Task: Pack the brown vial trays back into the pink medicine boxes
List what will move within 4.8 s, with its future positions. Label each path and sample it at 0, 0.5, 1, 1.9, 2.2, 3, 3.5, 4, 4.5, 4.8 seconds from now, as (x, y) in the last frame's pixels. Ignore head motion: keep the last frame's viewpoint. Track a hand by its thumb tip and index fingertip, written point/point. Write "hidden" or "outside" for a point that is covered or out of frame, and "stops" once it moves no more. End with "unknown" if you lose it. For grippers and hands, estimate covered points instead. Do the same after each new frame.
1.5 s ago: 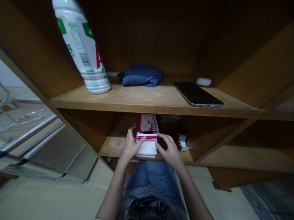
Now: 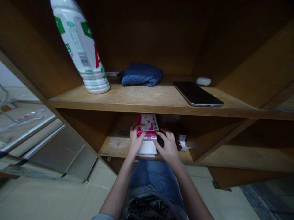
pink and white medicine box: (147, 126) (147, 125) (131, 125) (121, 145) stops
left hand: (143, 132)/(144, 126) (143, 131)/(138, 122) (126, 134)/(120, 127) (116, 152)/(114, 144) (117, 152)/(113, 140) (168, 170)/(164, 147) (170, 167)/(163, 145) (170, 166)/(162, 143) stops
right hand: (155, 139)/(155, 133) (152, 142)/(153, 131) (135, 152)/(137, 134) (123, 179)/(125, 154) (129, 177)/(127, 158) (176, 144)/(178, 140) stops

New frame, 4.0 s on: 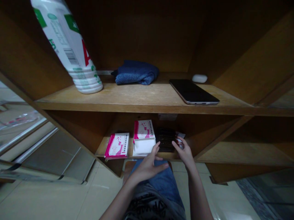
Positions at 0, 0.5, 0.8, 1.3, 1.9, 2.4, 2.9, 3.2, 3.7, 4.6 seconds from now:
brown vial tray: (166, 139) (166, 139) (166, 139) (166, 138) (169, 133) (154, 135) (151, 141) (148, 136) (144, 139) (155, 150)
left hand: (167, 165)/(159, 142) (167, 165)/(158, 142) (168, 166)/(158, 142) (172, 166)/(161, 142) (162, 155)/(152, 134) (147, 143)/(144, 132) (143, 144)/(144, 131) unknown
right hand: (173, 141)/(175, 137) (173, 141)/(175, 137) (173, 141)/(175, 137) (174, 140)/(176, 136) (175, 141)/(184, 131) (159, 142)/(164, 128) (158, 144)/(158, 131) (154, 144)/(158, 130) (151, 141)/(154, 133) (159, 155)/(159, 139)

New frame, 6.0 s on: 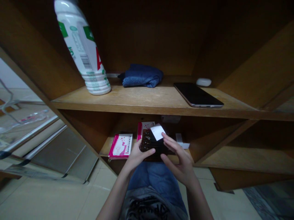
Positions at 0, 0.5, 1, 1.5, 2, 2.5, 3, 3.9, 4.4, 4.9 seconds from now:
pink and white medicine box: (145, 127) (145, 127) (145, 127) (145, 127) (145, 127) (145, 127) (145, 127) (148, 131) (151, 129) (151, 132)
brown vial tray: (154, 142) (149, 143) (156, 147) (159, 152) (158, 151) (159, 153) (160, 154) (151, 160) (153, 155) (154, 158)
white paper leaflet: (158, 132) (149, 136) (157, 142) (160, 146) (160, 144) (162, 145) (165, 145) (152, 149) (155, 146) (154, 150)
left hand: (155, 149)/(152, 139) (147, 142)/(146, 137) (154, 149)/(152, 141) (157, 154)/(155, 144) (156, 151)/(150, 139) (159, 152)/(155, 141) (149, 144)/(149, 140) (137, 142)/(140, 135) (137, 144)/(142, 136) (135, 147)/(142, 139)
right hand: (163, 155)/(162, 140) (154, 162)/(150, 149) (161, 148)/(170, 131) (163, 154)/(173, 131) (160, 153)/(164, 139) (163, 154)/(164, 144) (165, 153)/(166, 144) (155, 152)/(153, 143) (157, 148)/(159, 141) (158, 150)/(163, 139)

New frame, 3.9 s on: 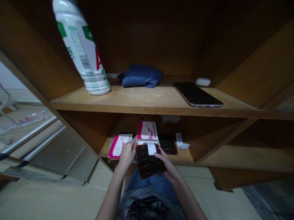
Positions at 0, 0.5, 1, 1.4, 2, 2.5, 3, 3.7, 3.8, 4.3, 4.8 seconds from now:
pink and white medicine box: (147, 131) (151, 129) (151, 133) (149, 132) (147, 131) (148, 131) (148, 133) (144, 129) (143, 130) (146, 135) (148, 139)
brown vial tray: (151, 160) (153, 155) (154, 159) (153, 157) (150, 155) (153, 155) (153, 157) (148, 152) (148, 153) (151, 150) (153, 145)
white paper leaflet: (152, 149) (154, 146) (154, 150) (153, 148) (151, 146) (153, 146) (153, 147) (146, 141) (146, 141) hidden hidden
left hand: (137, 142)/(140, 136) (137, 145)/(142, 137) (135, 148)/(142, 140) (134, 148)/(140, 139) (133, 147)/(137, 136) (136, 146)/(138, 136) (136, 148)/(139, 138) (135, 144)/(135, 137) (135, 144)/(135, 137) (138, 147)/(138, 140) (141, 146)/(141, 144)
right hand: (155, 152)/(153, 144) (157, 148)/(159, 141) (158, 150)/(163, 139) (157, 149)/(160, 139) (155, 147)/(156, 140) (157, 146)/(158, 140) (158, 148)/(159, 143) (155, 169)/(158, 138) (153, 171)/(158, 138) (156, 153)/(160, 143) (158, 145)/(163, 141)

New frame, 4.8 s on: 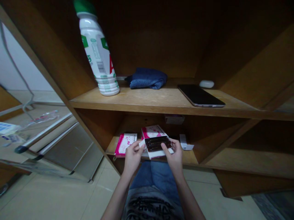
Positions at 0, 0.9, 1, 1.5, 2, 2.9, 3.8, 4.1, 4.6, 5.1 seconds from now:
pink and white medicine box: (154, 134) (151, 145) (152, 144) (152, 140) (150, 142) (150, 137) (137, 142) (126, 142) (126, 140) (125, 139)
brown vial tray: (157, 144) (150, 142) (151, 141) (151, 138) (150, 138) hidden hidden hidden hidden hidden
left hand: (146, 144)/(146, 142) (141, 142)/(139, 142) (141, 142)/(139, 142) (137, 142)/(141, 138) (143, 143)/(138, 136) (141, 143)/(137, 143) (130, 144)/(128, 141) (120, 147)/(118, 144) (120, 149)/(116, 145) (118, 146)/(116, 143)
right hand: (163, 144)/(167, 140) (157, 154)/(161, 139) (158, 154)/(161, 139) (160, 149)/(159, 140) (162, 144)/(163, 138) (161, 146)/(162, 148) (142, 151)/(145, 142) (132, 163)/(134, 146) (131, 173)/(135, 149) (136, 170)/(136, 151)

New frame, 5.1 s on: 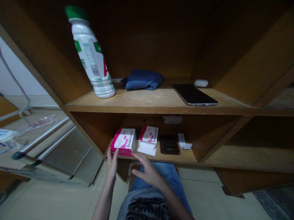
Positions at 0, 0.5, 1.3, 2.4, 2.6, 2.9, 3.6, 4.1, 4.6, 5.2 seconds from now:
brown vial tray: (169, 145) (169, 145) (168, 144) (161, 141) (157, 134) (158, 134) (159, 136) (157, 140) (158, 140) (159, 142)
left hand: (117, 148)/(114, 145) (155, 153)/(154, 142) (171, 163)/(163, 147) (162, 146)/(155, 138) (156, 141)/(149, 133) (155, 140)/(149, 133) (158, 142)/(152, 134) (159, 139)/(155, 135) (158, 140)/(154, 136) (159, 149)/(155, 137)
right hand: (135, 171)/(134, 152) (178, 153)/(179, 148) (176, 151)/(177, 146) (169, 148)/(174, 138) (160, 144)/(164, 134) (159, 140)/(163, 131) (161, 142)/(165, 136) (164, 142)/(164, 140) (163, 143)/(163, 140) (159, 151)/(160, 142)

